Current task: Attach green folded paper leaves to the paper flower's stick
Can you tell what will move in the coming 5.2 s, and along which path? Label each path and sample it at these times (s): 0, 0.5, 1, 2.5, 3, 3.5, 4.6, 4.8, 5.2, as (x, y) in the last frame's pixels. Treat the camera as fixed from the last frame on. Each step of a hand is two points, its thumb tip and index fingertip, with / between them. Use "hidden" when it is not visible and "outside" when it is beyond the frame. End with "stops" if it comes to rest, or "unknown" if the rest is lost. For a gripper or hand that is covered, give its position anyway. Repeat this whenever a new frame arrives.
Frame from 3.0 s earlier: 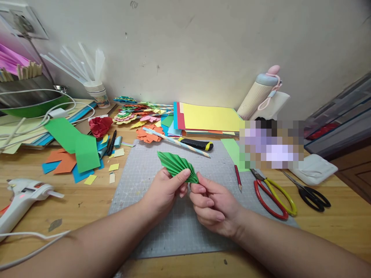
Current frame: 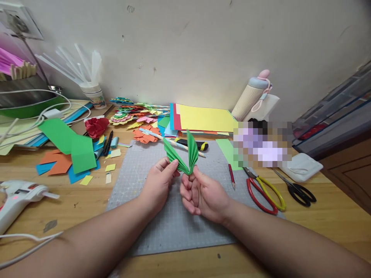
green pleated paper leaves: (184, 158) (185, 160) (189, 161) (170, 195) (170, 190) (180, 165) (184, 164) (181, 166) (178, 170)
left hand: (179, 160)/(181, 163) (182, 161)/(181, 161) (189, 168)/(185, 165) (174, 176)/(174, 180) (171, 167)/(171, 172) (168, 161)/(165, 164) (179, 167)/(176, 162) (187, 178)/(186, 174) (186, 181)/(183, 177)
right hand: (193, 163)/(186, 184) (186, 170)/(182, 174) (192, 164)/(192, 169) (179, 181)/(185, 188) (178, 184)/(178, 190) (185, 170)/(187, 179) (189, 170)/(190, 173) (188, 170)/(185, 177) (186, 174)/(187, 179)

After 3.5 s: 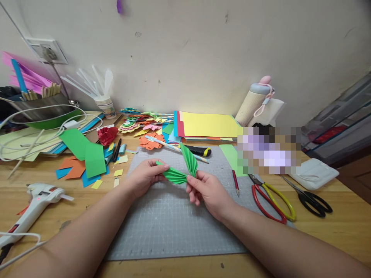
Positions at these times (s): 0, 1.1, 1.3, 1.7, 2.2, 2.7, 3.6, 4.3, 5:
green pleated paper leaves: (183, 171) (186, 169) (183, 171) (180, 175) (179, 180) (180, 176) (184, 172) stops
left hand: (170, 166)/(168, 170) (181, 172)/(179, 168) (188, 183)/(188, 179) (188, 186)/(185, 182) (188, 188)/(186, 185) (187, 187)/(185, 179) (182, 182)/(184, 176) (180, 167)/(184, 180) (182, 171)/(188, 175)

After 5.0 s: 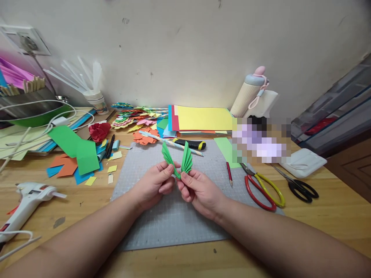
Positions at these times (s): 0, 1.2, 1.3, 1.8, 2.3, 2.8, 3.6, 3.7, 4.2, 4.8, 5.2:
green pleated paper leaves: (178, 166) (174, 170) (176, 167) (183, 165) (187, 163) (185, 163) (168, 188) (172, 186) (172, 193) (177, 191) (170, 196)
left hand: (174, 164)/(181, 168) (177, 170)/(177, 170) (175, 166)/(177, 162) (180, 171)/(178, 169) (180, 172)/(173, 175) (178, 170)/(172, 173) (175, 170)/(176, 172) (175, 169)/(175, 172) (175, 168)/(174, 181) (174, 164)/(170, 174) (175, 171)/(173, 177)
right hand: (181, 172)/(180, 180) (171, 187)/(179, 191) (173, 181)/(180, 186) (179, 172)/(179, 172) (186, 166)/(187, 166) (187, 163)/(185, 163) (176, 176)/(176, 186) (180, 171)/(178, 181) (180, 171)/(182, 181) (183, 167)/(186, 175) (178, 174)/(178, 185)

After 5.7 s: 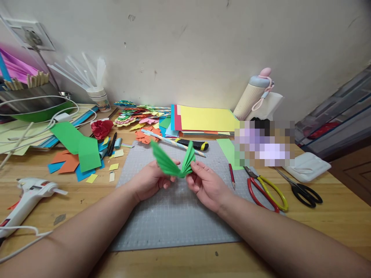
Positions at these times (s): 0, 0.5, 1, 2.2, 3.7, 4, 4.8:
green pleated paper leaves: (177, 165) (183, 159) (189, 164) (168, 152) (164, 145) stops
layered paper flower on a striped stick: (166, 140) (166, 140) (166, 140) (164, 139) (162, 137) (160, 134) (161, 134)
left hand: (177, 168)/(178, 166) (179, 169)/(178, 168) (182, 174)/(182, 175) (175, 163)/(173, 165) (166, 155)/(168, 157) stops
right hand: (190, 163)/(188, 168) (190, 165)/(187, 164) (184, 170)/(186, 174) (197, 155)/(192, 151) (166, 185)/(168, 184) stops

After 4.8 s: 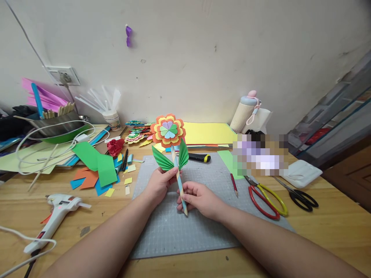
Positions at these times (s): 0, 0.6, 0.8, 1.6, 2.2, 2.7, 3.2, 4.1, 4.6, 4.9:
green pleated paper leaves: (173, 161) (171, 160) (161, 156) (188, 171) (187, 174) (183, 177) (188, 176) (187, 180) (183, 175) (185, 179)
layered paper flower on a striped stick: (174, 151) (185, 149) (189, 154) (178, 162) stops
left hand: (179, 168)/(178, 168) (175, 165)/(176, 169) (165, 158)/(165, 164) (186, 175)/(190, 176) (192, 187)/(194, 180) (187, 184)/(188, 180) (189, 184)/(193, 177) (188, 180)/(190, 172) (188, 180)/(185, 176) (187, 180)/(187, 178)
right hand: (179, 195)/(180, 195) (184, 186)/(183, 187) (188, 180)/(190, 184) (193, 174)/(195, 179) (193, 175)/(194, 182) (190, 189)/(190, 187) (192, 188)/(187, 186) (189, 186)/(191, 194) (188, 188)/(190, 195) (187, 192)/(189, 196)

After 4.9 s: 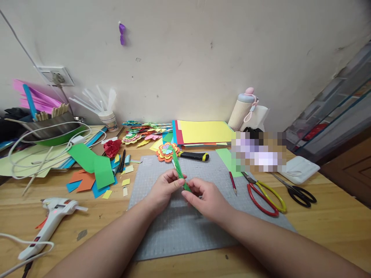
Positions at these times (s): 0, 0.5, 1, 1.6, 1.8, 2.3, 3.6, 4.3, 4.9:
green pleated paper leaves: (183, 178) (186, 185) (187, 192) (186, 194) (188, 196) (188, 187) (193, 171) (195, 171) (197, 165)
left hand: (185, 180)/(185, 178) (188, 182)/(185, 181) (183, 176)/(183, 180) (183, 177)/(182, 182) (185, 179)/(183, 182) (181, 174)/(183, 179) (169, 166)/(167, 162) (184, 180)/(187, 181) (174, 171)/(158, 157)
right hand: (185, 192)/(188, 196) (184, 189)/(186, 197) (186, 186)/(181, 188) (186, 190)/(180, 191) (185, 193)/(182, 191) (188, 183)/(183, 188) (194, 170)/(195, 174) (189, 176)/(187, 177) (199, 167)/(197, 166)

